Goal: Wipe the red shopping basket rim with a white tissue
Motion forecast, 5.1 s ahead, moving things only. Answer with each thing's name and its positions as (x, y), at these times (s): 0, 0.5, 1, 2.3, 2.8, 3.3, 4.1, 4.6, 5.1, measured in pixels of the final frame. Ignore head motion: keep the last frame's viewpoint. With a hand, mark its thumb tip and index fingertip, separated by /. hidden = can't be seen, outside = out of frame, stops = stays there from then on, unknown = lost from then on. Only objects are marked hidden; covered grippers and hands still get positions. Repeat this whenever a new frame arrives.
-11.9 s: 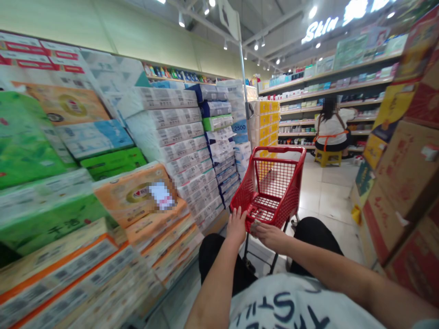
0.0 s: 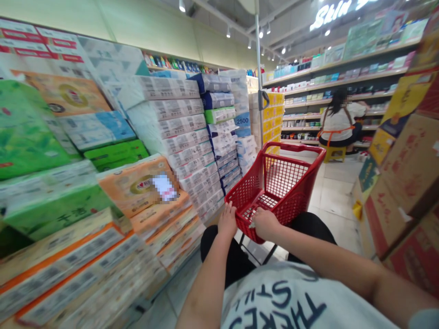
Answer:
small red shopping cart: (274, 192) (274, 192) (271, 190) (266, 189) (277, 191) (279, 192) (273, 190) stops
crumpled white tissue: (252, 223) (265, 208) (253, 214) (261, 204) (263, 207) (259, 209) (250, 212) (246, 215) (257, 209)
left hand: (232, 217)/(236, 209) (238, 220)/(241, 206) (256, 229)/(256, 214) (248, 215)/(252, 211) (246, 213)/(249, 210) (242, 211)/(243, 209) stops
right hand: (255, 225)/(254, 224) (269, 211)/(264, 208) (265, 219)/(253, 209) (267, 208)/(260, 206) (270, 209)/(261, 207) (266, 210)/(257, 207) (257, 216)/(246, 212) (253, 216)/(245, 214) (262, 210)/(252, 207)

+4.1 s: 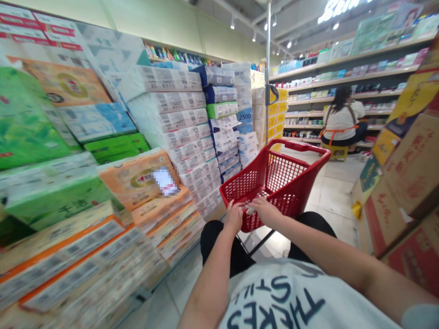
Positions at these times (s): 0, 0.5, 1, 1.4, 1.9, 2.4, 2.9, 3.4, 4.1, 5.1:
crumpled white tissue: (250, 208) (246, 211) (257, 205) (250, 206) (250, 220) (260, 225) (248, 212) (258, 199) (263, 199) (257, 202)
right hand: (257, 212)/(247, 208) (253, 212)/(245, 211) (262, 207)/(253, 203) (262, 214)/(250, 210) (253, 225)/(249, 224) (256, 222)/(254, 223) (253, 214)/(248, 215) (264, 201)/(259, 200) (269, 202)/(262, 200) (260, 202)/(256, 201)

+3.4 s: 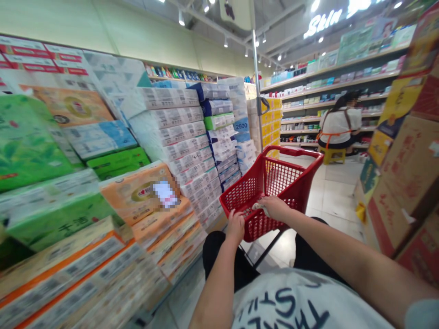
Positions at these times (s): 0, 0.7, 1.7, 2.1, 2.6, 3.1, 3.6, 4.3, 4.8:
crumpled white tissue: (259, 207) (263, 206) (258, 210) (250, 217) (252, 221) (255, 224) (252, 218) (261, 208) (254, 214)
right hand: (265, 208)/(260, 207) (270, 210)/(263, 207) (261, 210)/(257, 208) (261, 225)/(250, 221) (255, 229)/(250, 228) (257, 227)/(252, 226) (254, 217)/(251, 219) (270, 211)/(258, 207) (260, 212)/(251, 212)

